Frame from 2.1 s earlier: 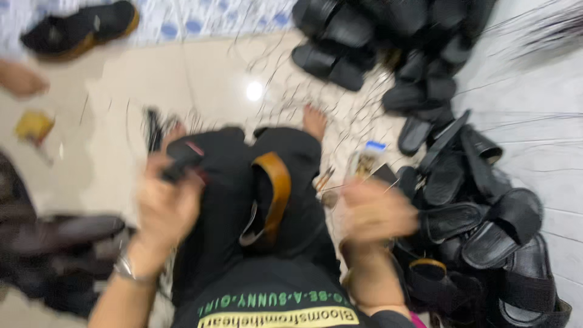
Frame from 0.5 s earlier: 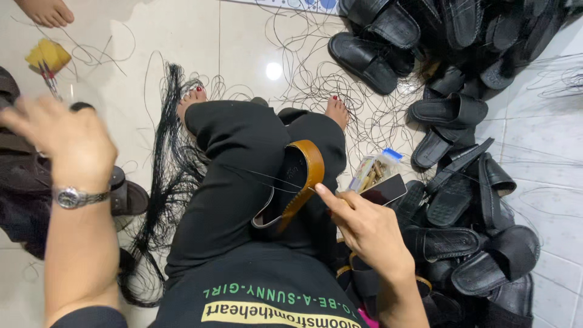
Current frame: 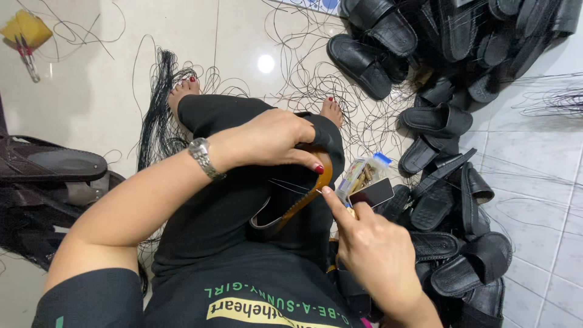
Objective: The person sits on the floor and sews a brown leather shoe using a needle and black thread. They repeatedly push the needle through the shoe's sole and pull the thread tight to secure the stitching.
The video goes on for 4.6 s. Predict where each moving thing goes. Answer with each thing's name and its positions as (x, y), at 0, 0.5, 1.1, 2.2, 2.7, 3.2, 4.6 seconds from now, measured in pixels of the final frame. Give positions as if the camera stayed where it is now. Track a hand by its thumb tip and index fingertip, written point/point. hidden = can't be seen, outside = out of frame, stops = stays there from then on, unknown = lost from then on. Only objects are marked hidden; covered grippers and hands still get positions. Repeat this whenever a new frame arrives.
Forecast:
tan and black leather shoe: (296, 191) (295, 188) (304, 183) (300, 188) (296, 189) (290, 189) (299, 173)
wooden-handled sewing awl: (344, 206) (335, 205) (331, 200) (349, 220) (354, 214) (480, 248) (327, 209)
black stitching thread: (290, 186) (290, 186) (299, 185) (317, 206) (319, 205) (299, 187) (300, 193)
left hand: (318, 169)/(291, 146) (322, 170)/(293, 146) (289, 188)/(268, 193) (303, 197)/(311, 165) (290, 202)/(289, 194) (161, 128)/(150, 113) (291, 188)/(262, 192)
right hand: (342, 227)/(326, 189) (338, 219)/(326, 192) (331, 215)/(331, 199) (327, 223)/(329, 224) (335, 213)/(332, 216) (487, 228)/(486, 220) (302, 196)/(305, 199)

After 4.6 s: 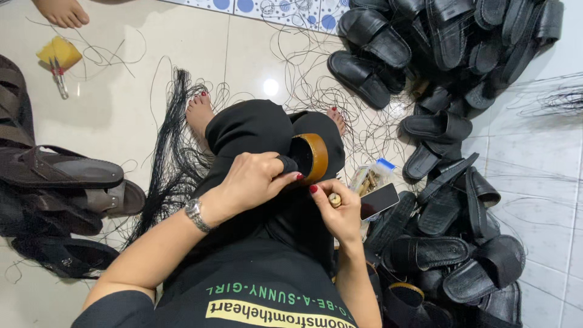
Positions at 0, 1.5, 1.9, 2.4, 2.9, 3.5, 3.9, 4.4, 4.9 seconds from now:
wooden-handled sewing awl: (332, 198) (347, 190) (339, 190) (333, 187) (329, 192) (339, 213) (341, 208) (342, 209) (520, 254)
black stitching thread: (306, 183) hidden hidden hidden (310, 184) (315, 193) (315, 193) (313, 199) (302, 180)
left hand: (297, 175)/(271, 180) (305, 186)/(291, 156) (308, 187)/(313, 133) (306, 184)/(302, 141) (295, 193)/(304, 186) (299, 186)/(304, 161) (305, 185)/(309, 163) (291, 191)/(285, 185) (145, 92)/(125, 96)
right hand: (309, 187)/(311, 189) (348, 204)/(326, 174) (340, 203)/(321, 179) (324, 196)/(315, 178) (326, 200)/(322, 184) (324, 214)/(325, 201) (316, 208)/(319, 207) (328, 208)/(318, 204) (504, 230)/(524, 241)

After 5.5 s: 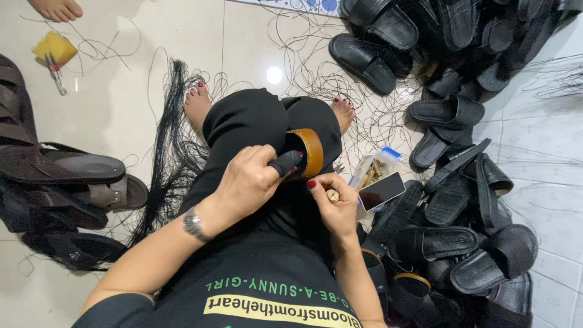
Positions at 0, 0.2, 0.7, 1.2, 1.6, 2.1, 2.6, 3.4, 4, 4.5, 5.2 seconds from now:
wooden-handled sewing awl: (331, 194) (329, 193) (297, 254) (343, 188) (338, 190) (325, 195) (323, 193) (340, 217) (346, 213) (533, 260) (326, 189)
black stitching thread: (305, 179) (305, 178) (291, 217) (274, 169) (281, 173) (290, 178) (300, 183) (312, 198) (312, 202) (289, 176) hidden
left hand: (295, 176)/(271, 180) (299, 165)/(270, 172) (287, 188)/(271, 176) (238, 149)/(207, 144) (304, 183)/(306, 133) (290, 186)/(276, 173) (291, 188)/(296, 175) (300, 186)/(302, 166) (286, 193)/(285, 186) (126, 112)/(83, 105) (287, 200)/(267, 196)
right hand: (309, 182)/(310, 185) (309, 180)/(310, 184) (305, 260)/(289, 243) (340, 196)/(320, 174) (340, 209)/(320, 171) (315, 203)/(313, 182) (320, 201)/(318, 186) (316, 219)/(320, 213) (330, 213)/(331, 218) (507, 232)/(530, 240) (304, 180)/(313, 160)

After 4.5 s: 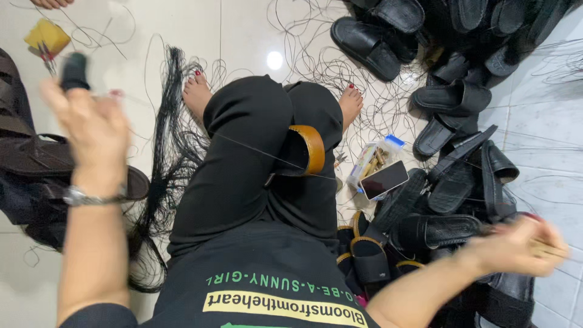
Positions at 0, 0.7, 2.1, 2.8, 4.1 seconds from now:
wooden-handled sewing awl: (542, 248) (330, 178) (338, 188) (337, 187) (319, 187)
black stitching thread: (291, 166) hidden (269, 162) hidden (297, 179)
left hand: (123, 102)/(79, 94) (290, 190)/(269, 186) (129, 136)/(98, 127) (305, 176)/(305, 135) (288, 181)/(290, 168)
right hand: (515, 220)/(540, 228) (308, 169)/(317, 149) (333, 198)/(318, 175) (334, 198)/(318, 171) (317, 196)/(313, 182)

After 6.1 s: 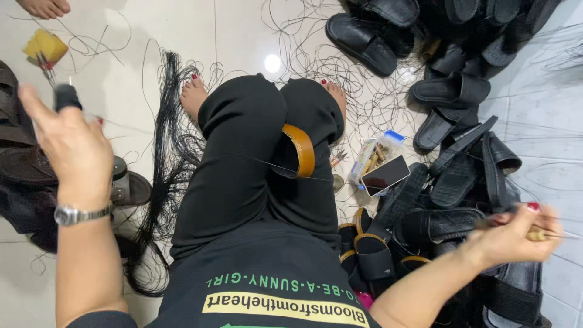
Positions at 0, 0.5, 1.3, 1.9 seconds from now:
wooden-handled sewing awl: (539, 235) (325, 190) (311, 276) (341, 181)
black stitching thread: (291, 170) (298, 182) (287, 216) (284, 169)
left hand: (107, 113)/(76, 92) (290, 187)/(277, 190) (263, 180)/(265, 180) (286, 186)/(277, 136)
right hand: (517, 205)/(541, 217) (303, 184)/(306, 183) (310, 265)/(290, 255) (335, 194)/(313, 171)

